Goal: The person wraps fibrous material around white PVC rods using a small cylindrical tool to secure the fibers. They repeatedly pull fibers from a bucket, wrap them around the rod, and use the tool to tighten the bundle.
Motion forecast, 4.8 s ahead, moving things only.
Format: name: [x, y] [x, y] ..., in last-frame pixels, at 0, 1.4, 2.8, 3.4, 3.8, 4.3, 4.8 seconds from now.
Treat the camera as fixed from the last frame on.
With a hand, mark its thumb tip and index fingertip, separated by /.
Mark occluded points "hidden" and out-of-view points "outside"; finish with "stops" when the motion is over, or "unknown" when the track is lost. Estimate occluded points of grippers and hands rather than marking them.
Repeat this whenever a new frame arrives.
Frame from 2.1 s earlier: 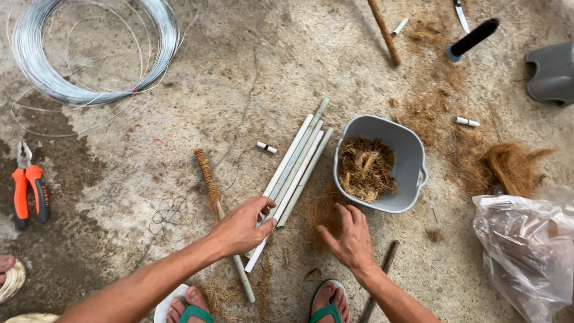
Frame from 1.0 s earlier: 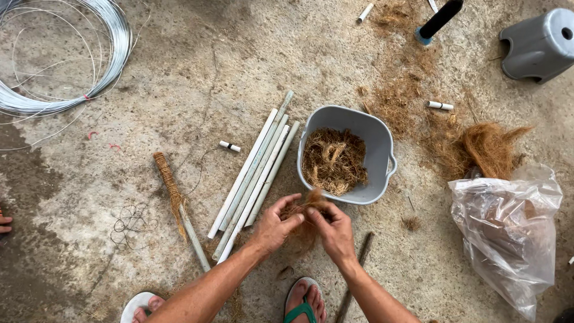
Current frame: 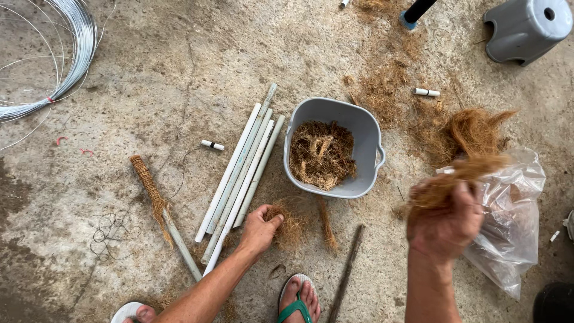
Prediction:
tuft of reddish-brown coconut fiber: [285, 224] [295, 214] [320, 192] [307, 175] [318, 189] [335, 208] [298, 182]
left hand: [281, 217]/[276, 209] [257, 184]/[256, 163] [309, 214]/[315, 181] [303, 195]/[303, 187] [269, 177]/[263, 149] [333, 217]/[333, 191] [279, 186]/[282, 163]
right hand: [459, 188]/[461, 169] [309, 215]/[303, 209] [353, 167]/[338, 136] [304, 186]/[306, 164] [292, 237]/[283, 193] [388, 166]/[367, 136] [290, 204]/[285, 188]

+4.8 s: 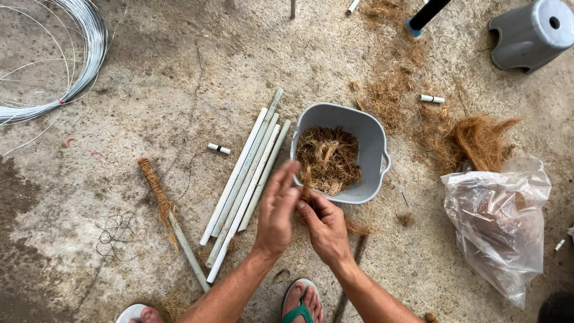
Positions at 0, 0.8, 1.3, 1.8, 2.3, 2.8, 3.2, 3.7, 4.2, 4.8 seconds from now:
tuft of reddish-brown coconut fiber: [306, 186] [338, 200] [302, 200] [320, 193] [321, 205] [304, 214] [300, 211] [297, 200] [297, 200] [294, 211]
left hand: [288, 189]/[291, 166] [332, 216]/[334, 203] [298, 200]/[294, 195] [315, 210]/[315, 187] [314, 219]/[313, 213] [306, 209]/[305, 206] [304, 211]/[301, 208] [294, 203]/[292, 199] stops
right hand: [299, 207]/[293, 192] [365, 174]/[353, 161] [312, 226]/[302, 203] [329, 199]/[325, 190] [361, 162]/[356, 159] [328, 190]/[325, 178] [308, 206]/[303, 202] [301, 213]/[299, 198] [303, 207]/[300, 204] [298, 211]/[296, 193]

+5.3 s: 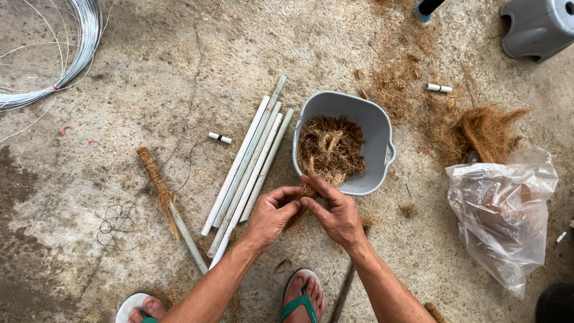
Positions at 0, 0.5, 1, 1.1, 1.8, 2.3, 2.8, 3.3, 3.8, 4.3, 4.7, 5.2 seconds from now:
PVC rod partly wrapped in brown fiber: [176, 216] [176, 216] [176, 216] [176, 216] [176, 216] [176, 216] [176, 216] [176, 216] [176, 216] [176, 216] [107, 240] [81, 217]
tuft of reddish-brown coconut fiber: [300, 199] [300, 199] [299, 198] [301, 203] [319, 202] [318, 199] [297, 204] [276, 220] [255, 227] [258, 218] [234, 227] [205, 231]
left hand: [299, 203]/[304, 193] [301, 205]/[304, 189] [296, 199]/[297, 185] [298, 201]/[294, 178] [426, 321]/[419, 283] [404, 292]/[404, 268] [290, 210]/[278, 178] [276, 218]/[274, 200] [243, 213]/[246, 205] [170, 223]/[145, 218] [159, 206]/[156, 206] [162, 209]/[168, 213]
right hand: [304, 203]/[306, 176] [311, 196]/[314, 173] [308, 196]/[305, 192] [310, 196]/[307, 192] [330, 193]/[327, 188] [331, 191]/[328, 185] [306, 204]/[300, 200] [284, 211]/[280, 209] [259, 223]/[254, 198] [252, 195]/[247, 189] [220, 205]/[216, 203] [191, 214]/[189, 212]

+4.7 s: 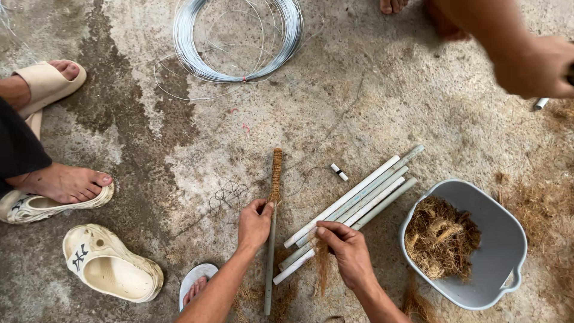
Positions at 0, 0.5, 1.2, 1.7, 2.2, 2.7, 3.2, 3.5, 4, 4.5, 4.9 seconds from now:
PVC rod partly wrapped in brown fiber: [272, 231] [277, 224] [281, 229] [282, 232] [299, 237] [299, 232] [301, 232] [304, 232] stops
tuft of reddish-brown coconut fiber: [322, 258] [296, 246] [288, 236] [296, 255] [301, 245] [308, 260] [306, 249] [308, 250] [308, 247] [308, 243] [308, 235]
left hand: [272, 202]/[269, 200] [275, 207]/[276, 212] [277, 213]/[282, 209] [283, 211]/[285, 213] [295, 215]/[296, 217] [296, 216]/[300, 219] [297, 216]/[299, 222] [301, 216]/[302, 223] [297, 215]/[303, 226] [307, 223]/[306, 220] [305, 221]/[303, 218]
right hand: [321, 233]/[317, 228] [294, 225]/[291, 221] [285, 235]/[286, 217] [294, 233]/[293, 226] [309, 223]/[309, 220] [308, 237]/[309, 238] [310, 230]/[313, 228] [313, 231]/[315, 228] [318, 230]/[321, 228] [319, 231]/[319, 224] [303, 244]/[319, 218]

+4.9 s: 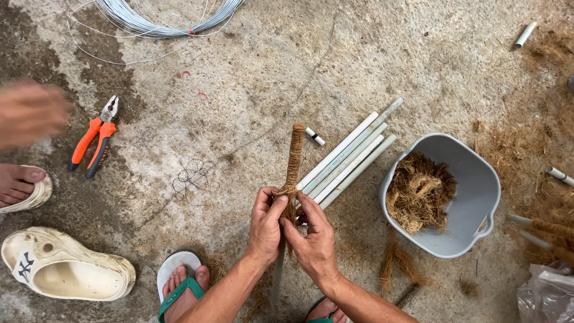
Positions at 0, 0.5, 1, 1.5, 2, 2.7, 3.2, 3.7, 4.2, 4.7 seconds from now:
PVC rod partly wrapped in brown fiber: [287, 213] [288, 213] [295, 217] [297, 219] [297, 221] [301, 220] [308, 218] [312, 223] [303, 222] [301, 216]
tuft of reddish-brown coconut fiber: [288, 212] [290, 210] [296, 211] [299, 212] [302, 209] [307, 207] [314, 205] [318, 207] [314, 204] [304, 207]
left hand: [283, 198]/[281, 194] [283, 196]/[281, 195] [292, 202]/[291, 199] [294, 203]/[294, 203] [295, 203]/[294, 203] [293, 203]/[297, 209] [302, 212]/[310, 206] [307, 215]/[305, 196] [309, 207]/[304, 186] [307, 208]/[310, 182]
right hand: [284, 222]/[298, 192] [297, 220]/[310, 201] [304, 216]/[311, 211] [306, 214]/[307, 209] [301, 220]/[309, 197] [304, 215]/[308, 200] [315, 208]/[314, 198] [322, 205]/[319, 196] [309, 216]/[308, 204] [310, 217]/[309, 197]

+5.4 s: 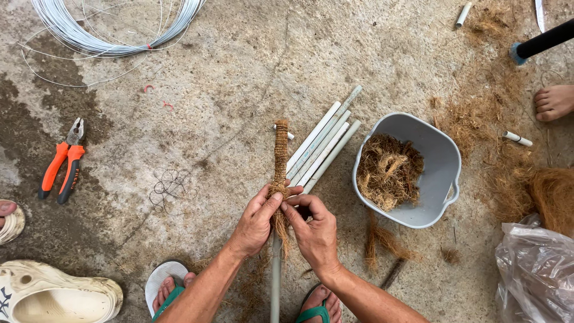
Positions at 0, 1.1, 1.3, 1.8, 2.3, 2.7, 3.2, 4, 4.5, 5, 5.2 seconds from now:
PVC rod partly wrapped in brown fiber: [278, 218] [286, 215] [288, 213] [289, 216] [272, 216] [276, 216] [278, 218] [281, 219] [285, 222] [290, 224] [291, 225]
tuft of reddish-brown coconut fiber: [280, 215] [286, 203] [287, 201] [289, 201] [273, 200] [277, 199] [279, 202] [284, 203] [288, 204] [292, 206] [295, 207]
small clump of pale coconut fiber: hidden hidden hidden [396, 164] [396, 164] [392, 162] [389, 163] [390, 154] [395, 174] [379, 180] [373, 185]
left hand: [277, 193]/[289, 182] [276, 197]/[292, 180] [277, 192]/[292, 190] [286, 191]/[301, 191] [271, 183]/[281, 186] [276, 183]/[288, 185] [277, 184]/[287, 188] [281, 184]/[291, 188] [286, 185]/[299, 188] [291, 188]/[302, 192] [293, 188]/[305, 192]
right hand: [286, 207]/[288, 199] [285, 208]/[287, 198] [288, 209]/[290, 200] [286, 214]/[291, 201] [410, 166]/[410, 161] [387, 168]/[396, 174] [397, 163]/[397, 165] [385, 158]/[386, 163] [404, 184]/[414, 189] [375, 198]/[382, 203] [368, 200]/[374, 201]

